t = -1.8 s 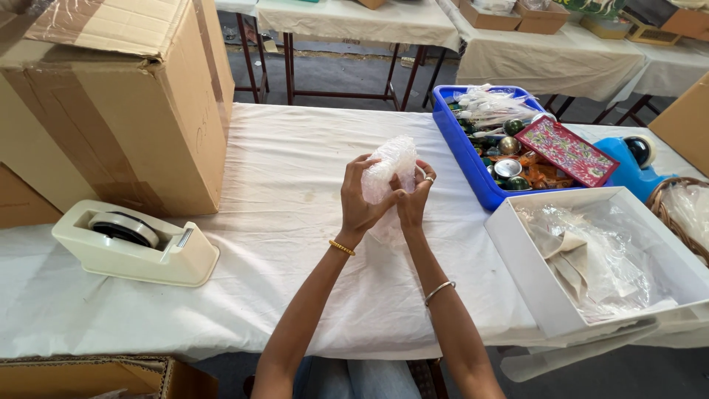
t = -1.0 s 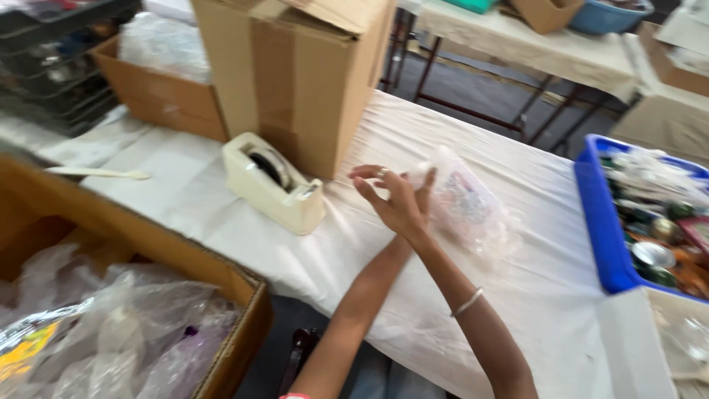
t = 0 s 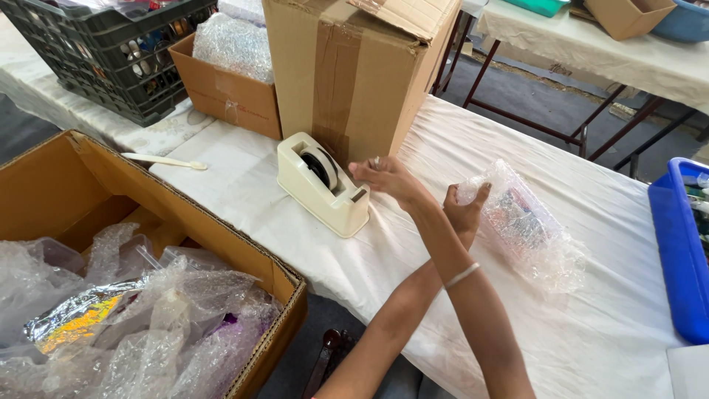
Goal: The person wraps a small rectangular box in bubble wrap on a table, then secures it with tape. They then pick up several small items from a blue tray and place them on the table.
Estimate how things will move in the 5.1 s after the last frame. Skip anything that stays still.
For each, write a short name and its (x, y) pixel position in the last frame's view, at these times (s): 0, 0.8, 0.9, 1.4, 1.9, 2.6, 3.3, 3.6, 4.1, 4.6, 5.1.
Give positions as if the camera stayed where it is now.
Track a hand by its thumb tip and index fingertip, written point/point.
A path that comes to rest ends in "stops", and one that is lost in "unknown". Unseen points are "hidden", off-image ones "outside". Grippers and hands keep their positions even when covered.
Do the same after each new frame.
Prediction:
bubble-wrapped small box: (521, 224) (517, 228) (516, 225) (501, 218) (498, 215) (507, 221) (487, 190) (500, 181) (569, 219) (555, 234) (550, 237)
left hand: (489, 184)/(460, 187) (484, 190)/(453, 191) (483, 194)/(453, 191) (480, 187)/(465, 187) (481, 188)/(464, 188) (485, 189)/(471, 188) (447, 173)/(434, 174) (449, 176)/(433, 178) (523, 223)/(499, 179) (578, 220)/(568, 191) (581, 202)/(567, 192)
right hand: (353, 168)/(358, 181) (408, 214)/(406, 220) (438, 207)/(431, 212) (517, 179)/(513, 190) (494, 187)/(504, 202) (502, 185)/(538, 169) (580, 206)/(584, 230) (525, 240)/(509, 221) (602, 217)/(612, 203) (591, 216)/(590, 212) (600, 225)/(598, 223)

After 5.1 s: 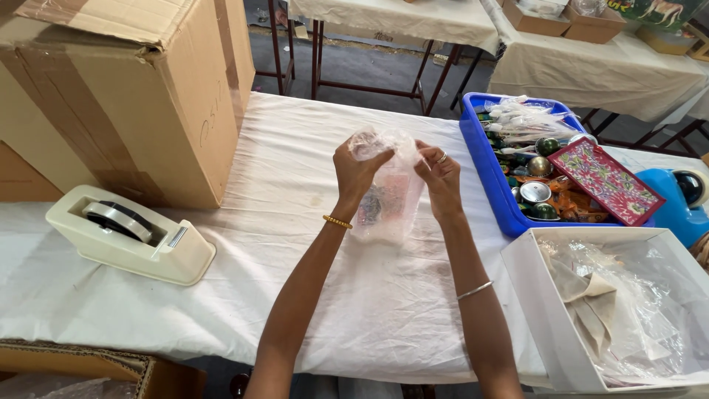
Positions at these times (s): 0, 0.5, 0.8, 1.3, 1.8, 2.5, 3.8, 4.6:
left hand: (393, 149)/(382, 144) (404, 167)/(394, 155) (400, 158)/(383, 126) (390, 156)/(392, 157) (394, 159)/(382, 137) (393, 155)/(385, 152) (395, 179)/(397, 148) (394, 166)/(391, 148)
right hand: (417, 162)/(417, 161) (407, 179)/(408, 151) (411, 169)/(415, 154) (417, 160)/(427, 149) (403, 164)/(411, 142) (398, 160)/(403, 150) (403, 176)/(400, 171) (392, 172)/(431, 152)

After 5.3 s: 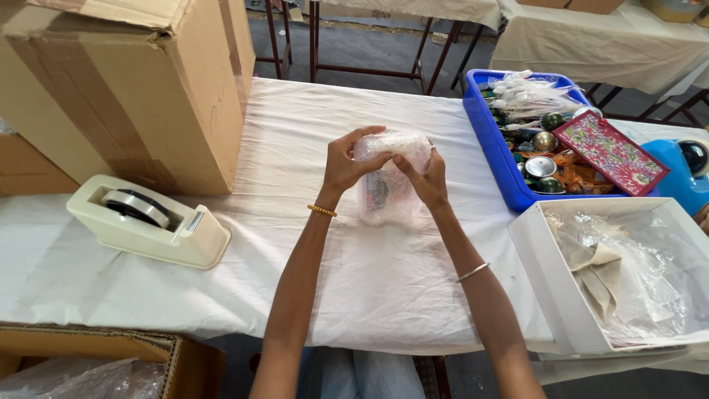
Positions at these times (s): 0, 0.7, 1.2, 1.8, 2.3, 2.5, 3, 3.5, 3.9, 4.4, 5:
bubble-wrapped small box: (391, 177) (357, 160) (354, 159) (358, 160) (360, 158) (345, 165) (349, 161) (349, 163) (357, 162) (377, 170) (423, 112)
left hand: (390, 157)/(384, 130) (313, 148)/(315, 142) (320, 142)/(304, 147) (321, 141)/(307, 147) (311, 147)/(300, 147) (318, 144)/(299, 148) (318, 143)/(300, 149) (322, 145)/(300, 152) (330, 147)/(309, 141) (353, 146)/(340, 129) (347, 149)/(343, 144)
right hand: (396, 158)/(409, 139) (231, 184)/(235, 179) (168, 201)/(187, 209) (226, 216)/(244, 217) (298, 144)/(298, 148) (315, 128)/(322, 126) (326, 139)/(345, 141) (337, 140)/(366, 134) (350, 153)/(370, 130) (371, 166)/(387, 145) (432, 132)/(444, 97)

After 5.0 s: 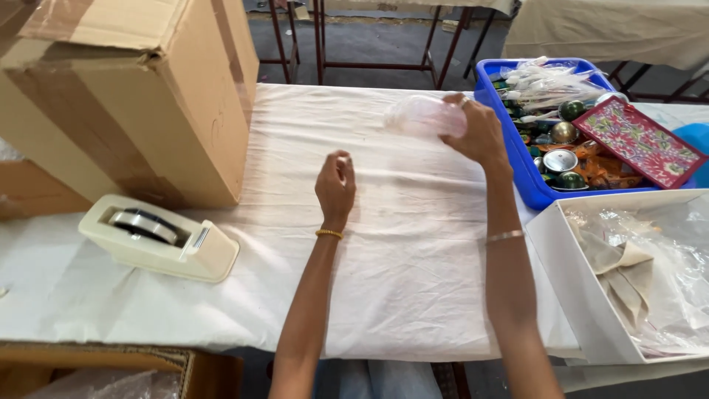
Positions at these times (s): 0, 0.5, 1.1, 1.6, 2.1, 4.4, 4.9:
bubble-wrapped small box: (425, 117) (427, 91) (422, 102) stops
left hand: (347, 159)/(344, 154) (376, 185)/(364, 175) (378, 189)/(364, 178) (380, 190)/(365, 178) (382, 192)/(369, 187) outside outside
right hand: (435, 138)/(446, 101) (420, 106)/(415, 92) (423, 122)/(420, 101) (429, 123)/(424, 105) (471, 119)/(468, 93) unknown

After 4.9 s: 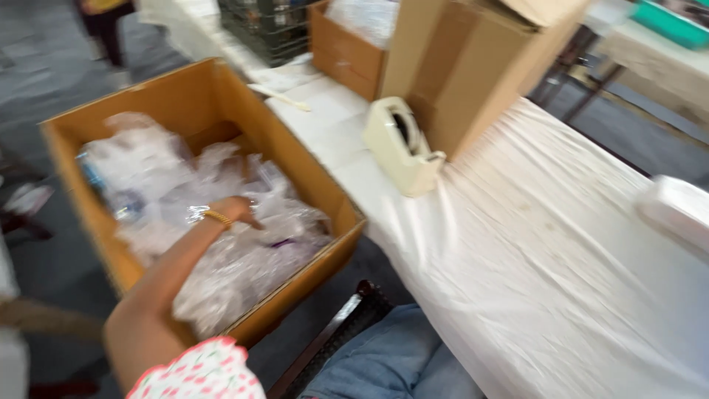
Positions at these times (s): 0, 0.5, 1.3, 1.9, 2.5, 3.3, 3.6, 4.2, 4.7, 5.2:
small clear plastic bag: hidden hidden outside (583, 260) (583, 266) (576, 263) (578, 264) stops
left hand: (257, 231)/(245, 205) (413, 211)/(422, 169) (680, 272)/(662, 229) (574, 227)/(570, 227) (574, 232)/(571, 232) stops

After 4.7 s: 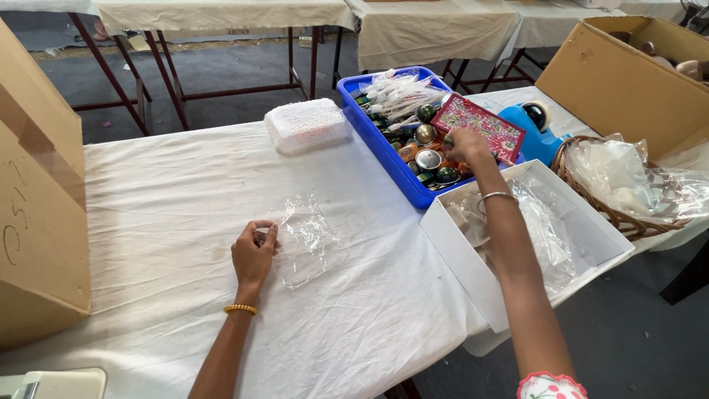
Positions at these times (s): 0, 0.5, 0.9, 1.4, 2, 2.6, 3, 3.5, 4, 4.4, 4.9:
small clear plastic bag: (307, 241) (307, 241) (306, 240) (296, 232) (273, 239) stops
orange snack packet: (419, 140) (433, 144) (442, 147) (376, 216) (330, 232) stops
green bottle-shaped sachet: (450, 143) (427, 161) (407, 177) (378, 199) (367, 222) stops
left hand: (274, 226)/(273, 227) (274, 226)/(273, 228) (273, 226)/(272, 227) (264, 222)/(264, 222) (247, 217)/(248, 219) (243, 220)/(244, 221) (241, 221)/(243, 221) (243, 219)/(245, 220) stops
right hand: (445, 153)/(447, 146) (435, 164)/(446, 149) (445, 154)/(460, 147) (371, 218)/(380, 210) (358, 221)/(353, 201) (426, 141)/(425, 137) (426, 137)/(420, 128) (417, 139)/(410, 120) (415, 144)/(407, 125) (421, 136)/(420, 136) (420, 125)/(415, 115)

